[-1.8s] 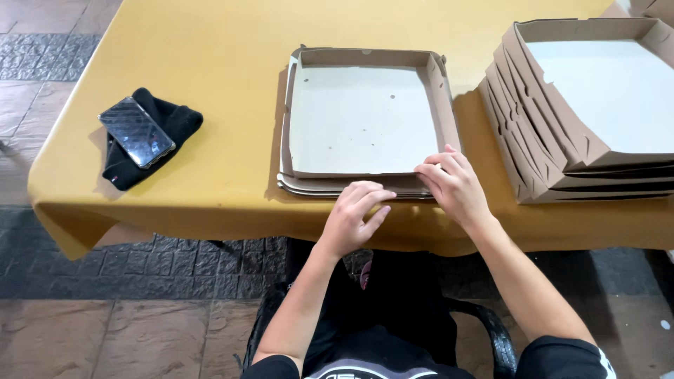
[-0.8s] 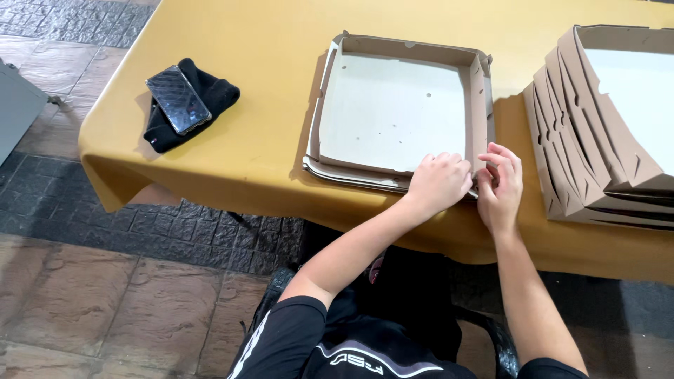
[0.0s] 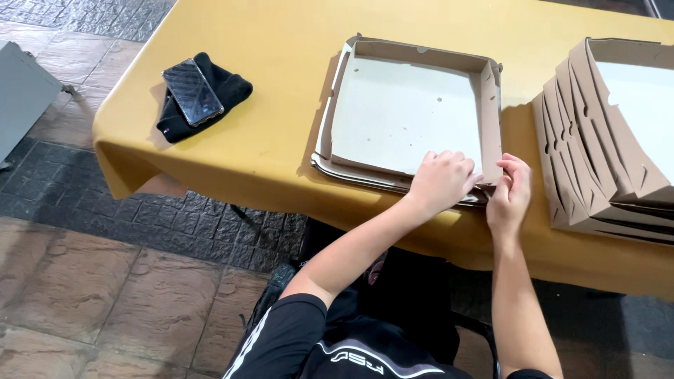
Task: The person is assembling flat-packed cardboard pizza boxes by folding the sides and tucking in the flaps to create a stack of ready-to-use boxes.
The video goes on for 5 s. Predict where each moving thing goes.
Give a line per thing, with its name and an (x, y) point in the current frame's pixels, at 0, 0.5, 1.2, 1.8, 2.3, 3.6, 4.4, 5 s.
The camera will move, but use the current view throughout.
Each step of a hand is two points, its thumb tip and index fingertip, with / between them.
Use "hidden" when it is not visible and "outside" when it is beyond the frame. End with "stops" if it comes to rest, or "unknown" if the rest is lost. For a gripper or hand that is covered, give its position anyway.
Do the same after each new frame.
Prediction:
cardboard pizza box tray with grease spots: (413, 113) (415, 116) (414, 116) (409, 121) (416, 126) (416, 115) (415, 106) (413, 113)
left hand: (477, 175)/(466, 174) (354, 134)/(356, 132) (339, 140)/(336, 143) (314, 122)/(333, 117) (291, 121)/(312, 112) (380, 194)/(377, 192) (450, 198)/(468, 190) (478, 181)/(476, 176)
right hand: (507, 180)/(499, 164) (452, 175)/(449, 167) (346, 165)/(344, 154) (358, 173)/(343, 170) (424, 199)/(414, 201) (525, 160)/(526, 149) (487, 164)/(494, 147) (495, 165)/(499, 153)

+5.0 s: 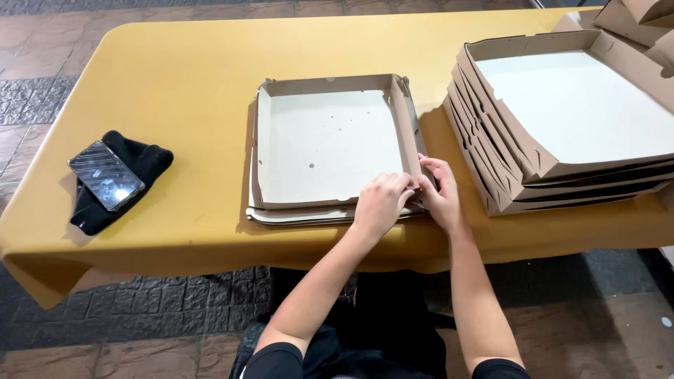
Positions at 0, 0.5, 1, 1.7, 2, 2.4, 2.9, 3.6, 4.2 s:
left hand: (411, 192)/(409, 187) (407, 189)/(402, 184) (324, 181)/(325, 178) (259, 187)/(260, 191) (270, 185)/(268, 183) (264, 183)/(263, 184) (303, 193)/(287, 174) (285, 195)/(271, 176) (300, 197)/(272, 176)
right hand: (420, 175)/(421, 162) (425, 180)/(421, 165) (419, 178)/(417, 168) (286, 213)/(280, 198) (279, 218)/(273, 202) (284, 228)/(274, 210) (338, 198)/(327, 182) (388, 190)/(394, 171) (393, 195)/(400, 174)

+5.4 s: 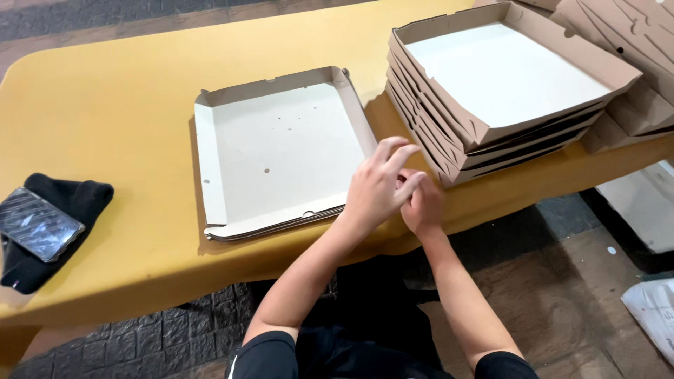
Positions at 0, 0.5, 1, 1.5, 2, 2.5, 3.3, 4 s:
plain cardboard pizza box tray: (505, 72) (503, 70) (514, 65) (482, 51) (335, 109) (288, 140) (285, 145) (285, 145)
left hand: (422, 175)/(416, 147) (476, 145)/(477, 116) (483, 135)/(480, 121) (413, 150)/(412, 140) (281, 208)/(279, 205) (236, 223)/(232, 219) (357, 189)/(356, 175) (359, 185)/(359, 175)
right hand: (401, 181)/(403, 172) (405, 189)/(405, 182) (404, 190)/(401, 186) (398, 186)/(396, 178) (397, 191)/(397, 177) (391, 165)/(390, 152) (368, 173)/(367, 156) (375, 172)/(369, 158)

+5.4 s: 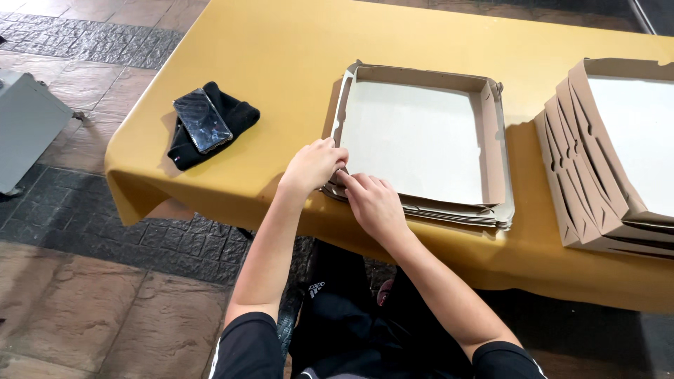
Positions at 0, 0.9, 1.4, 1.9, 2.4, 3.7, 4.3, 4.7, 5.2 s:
plain cardboard pizza box tray: (418, 137) (410, 141) (405, 154) (395, 141) (408, 137) (427, 120) (425, 121) stops
left hand: (341, 166)/(340, 166) (327, 135)/(335, 134) (302, 142)/(309, 140) (317, 179)/(319, 173) (355, 202)/(360, 198) (472, 199)/(484, 197) (464, 195)/(476, 191) (407, 176)/(422, 172) (328, 164)/(340, 169)
right hand: (348, 191)/(341, 174) (359, 202)/(344, 196) (404, 234)/(397, 239) (473, 210)/(470, 192) (520, 178)/(511, 170) (495, 185)/(502, 162) (492, 191)/(500, 166) (500, 191)/(502, 171) (416, 181)/(410, 170)

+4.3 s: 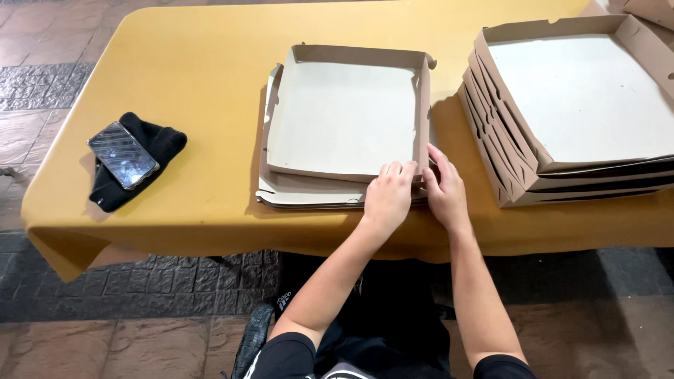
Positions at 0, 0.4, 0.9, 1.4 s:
plain cardboard pizza box tray: (350, 116) (350, 117) (350, 121) (341, 133)
left hand: (401, 180)/(412, 174) (344, 172)/(358, 166) (263, 176)/(278, 178) (266, 174)/(278, 183)
right hand: (425, 171)/(428, 146) (430, 170)/(428, 150) (345, 178)/(336, 169) (286, 199)/(280, 192)

